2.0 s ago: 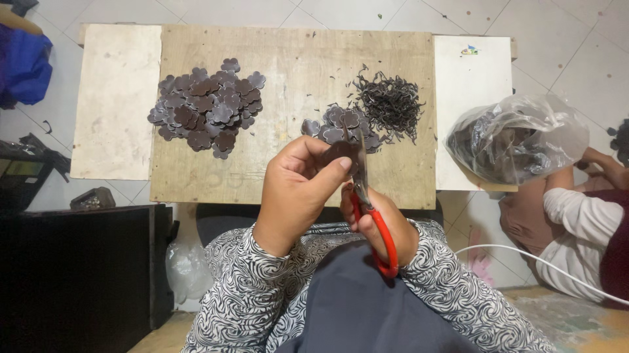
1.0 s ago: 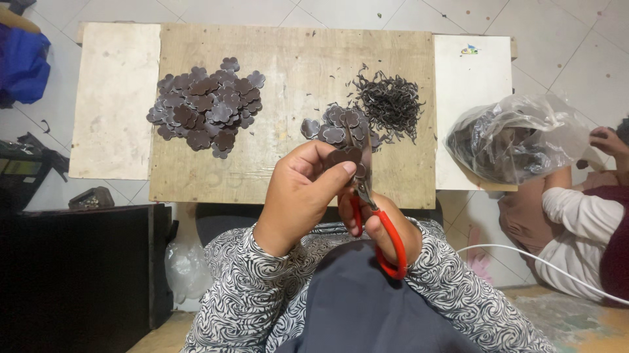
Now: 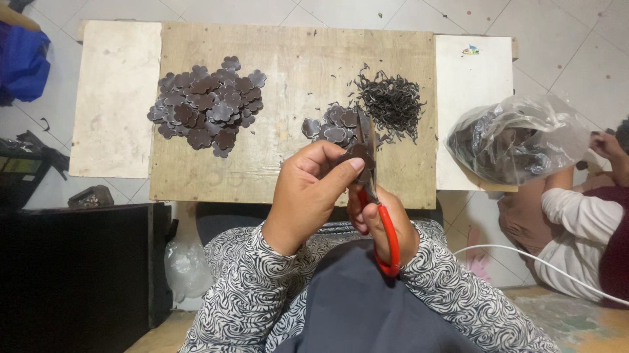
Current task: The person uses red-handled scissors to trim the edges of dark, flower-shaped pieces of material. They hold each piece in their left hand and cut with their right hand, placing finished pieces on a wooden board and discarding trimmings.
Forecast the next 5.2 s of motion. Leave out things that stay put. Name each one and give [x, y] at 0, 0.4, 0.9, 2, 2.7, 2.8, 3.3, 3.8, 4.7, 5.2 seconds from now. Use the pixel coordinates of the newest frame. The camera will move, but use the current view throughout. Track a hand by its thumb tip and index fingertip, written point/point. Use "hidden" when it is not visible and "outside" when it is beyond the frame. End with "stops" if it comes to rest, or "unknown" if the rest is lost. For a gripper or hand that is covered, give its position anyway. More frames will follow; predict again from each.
red-handled scissors: [374, 196] [374, 199] [371, 201] [372, 195] [371, 202] [371, 202] [372, 200] [374, 201] [393, 210] [401, 200]
dark brown flower-shaped piece: [355, 158] [347, 160] [338, 156] [330, 142] [336, 148] [337, 147] [337, 146] [335, 146] [358, 152] [363, 136]
left hand: [356, 164]/[355, 170] [346, 161]/[347, 163] [338, 155]/[340, 158] [335, 148]/[339, 147] [343, 155]/[342, 157] [344, 154]/[343, 156] [345, 153]/[343, 158] [343, 154]/[341, 156] [364, 165]/[366, 167] [368, 151]/[368, 157]
right hand: [373, 208]/[358, 215] [374, 213]/[359, 217] [367, 213]/[361, 220] [369, 208]/[359, 218] [373, 221]/[354, 217] [374, 219]/[355, 217] [372, 213]/[359, 219] [373, 215]/[365, 221] [398, 229]/[379, 228] [400, 219]/[389, 220]

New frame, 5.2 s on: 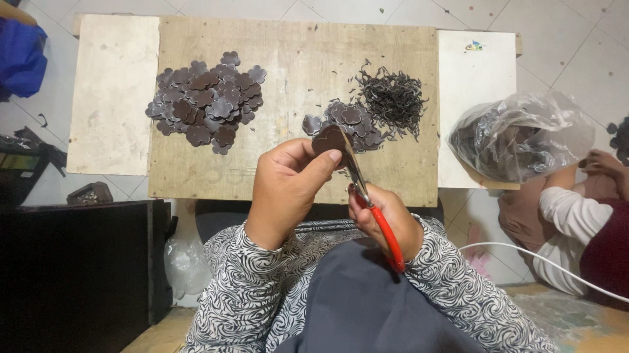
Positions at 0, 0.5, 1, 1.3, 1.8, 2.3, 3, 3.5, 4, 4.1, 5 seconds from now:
dark brown flower-shaped piece: [329, 143] [334, 149] [338, 145] [334, 150] [330, 151] [334, 154] [343, 155] [340, 149] [335, 161] [334, 169] [339, 162]
left hand: [334, 156]/[335, 161] [339, 162]/[337, 168] [339, 157]/[339, 163] [334, 162]/[337, 163] [330, 161]/[331, 159] [334, 164]/[334, 160] [341, 163]/[343, 162] [338, 152]/[340, 149] [337, 166]/[340, 163] [336, 172]/[338, 171] [338, 165]/[339, 162]
right hand: [361, 214]/[359, 216] [366, 222]/[357, 216] [368, 218]/[361, 216] [360, 218]/[350, 214] [360, 213]/[349, 217] [362, 217]/[344, 216] [376, 210]/[348, 219] [375, 211]/[341, 216] [370, 217]/[338, 209] [368, 221]/[337, 209] [360, 203]/[350, 215]

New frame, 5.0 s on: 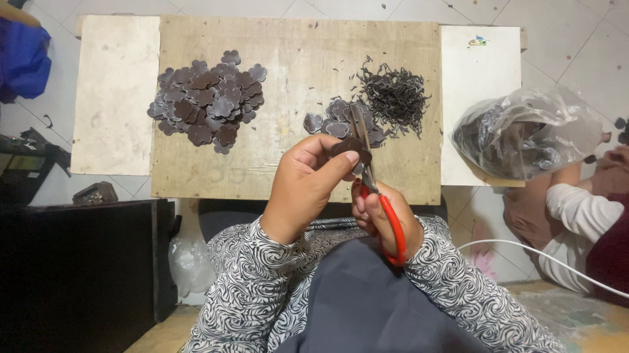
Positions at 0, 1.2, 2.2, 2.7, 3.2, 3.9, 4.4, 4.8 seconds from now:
dark brown flower-shaped piece: [351, 154] [335, 150] [342, 150] [336, 149] stops
left hand: [350, 157]/[351, 155] [341, 152]/[344, 155] [344, 159]/[346, 160] [339, 158]/[343, 159] [339, 156]/[340, 159] [338, 154]/[339, 157] [339, 155]/[341, 158] [340, 154]/[337, 149]
right hand: [373, 196]/[361, 209] [367, 208]/[355, 210] [370, 211]/[355, 209] [367, 208]/[362, 213] [368, 214]/[359, 215] [367, 207]/[363, 215] stops

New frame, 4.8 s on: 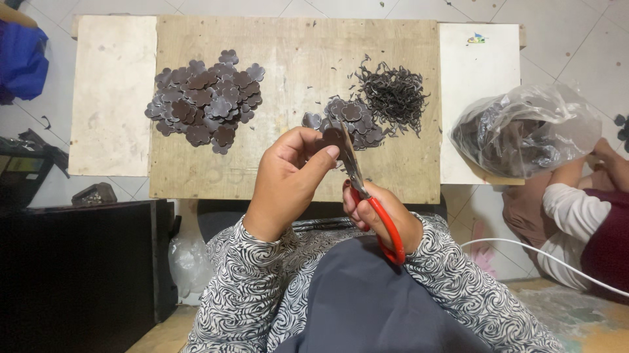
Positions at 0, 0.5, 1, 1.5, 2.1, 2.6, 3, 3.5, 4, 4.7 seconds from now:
red-handled scissors: [363, 193] [362, 192] [362, 192] [362, 192] [361, 193] [361, 196] [360, 192] [351, 197] [356, 200] [378, 193]
dark brown flower-shaped piece: [332, 143] [333, 146] [334, 145] [334, 145] [336, 147] [334, 149] [331, 147] [326, 155] [331, 157] [347, 147]
left hand: [334, 152]/[331, 147] [335, 155]/[336, 150] [334, 154]/[337, 152] [333, 149]/[337, 149] [335, 153]/[338, 153] [335, 155]/[336, 156] [335, 154]/[335, 151] [325, 159]/[328, 157] [332, 163]/[333, 161] [350, 152]/[352, 149]
right hand: [361, 204]/[353, 212] [360, 203]/[350, 210] [360, 203]/[349, 210] [360, 203]/[347, 210] [363, 203]/[347, 209] [361, 213]/[345, 211] [359, 205]/[346, 208] [354, 212]/[332, 209] [357, 225]/[339, 213] [376, 205]/[358, 203]

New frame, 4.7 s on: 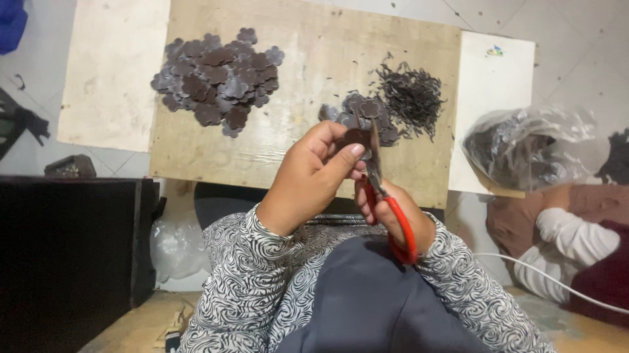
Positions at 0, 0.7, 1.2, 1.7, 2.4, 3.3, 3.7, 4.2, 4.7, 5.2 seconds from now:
dark brown flower-shaped piece: [356, 143] [361, 139] [361, 147] [358, 148] [358, 143] [349, 140] [351, 140] [350, 138] [342, 133] [350, 140]
left hand: [358, 148]/[360, 145] [365, 146]/[363, 141] [362, 155]/[360, 158] [360, 154]/[357, 159] [357, 144]/[357, 147] [348, 138]/[348, 143] [349, 138]/[349, 145] [350, 137]/[350, 142] [344, 134]/[346, 137] [353, 147]/[351, 149]
right hand: [380, 203]/[358, 200] [386, 196]/[366, 197] [388, 205]/[357, 205] [381, 202]/[356, 204] [380, 197]/[365, 202] [374, 199]/[362, 204] [376, 198]/[362, 204] [373, 198]/[367, 206] [364, 196]/[361, 205] [373, 196]/[359, 205]

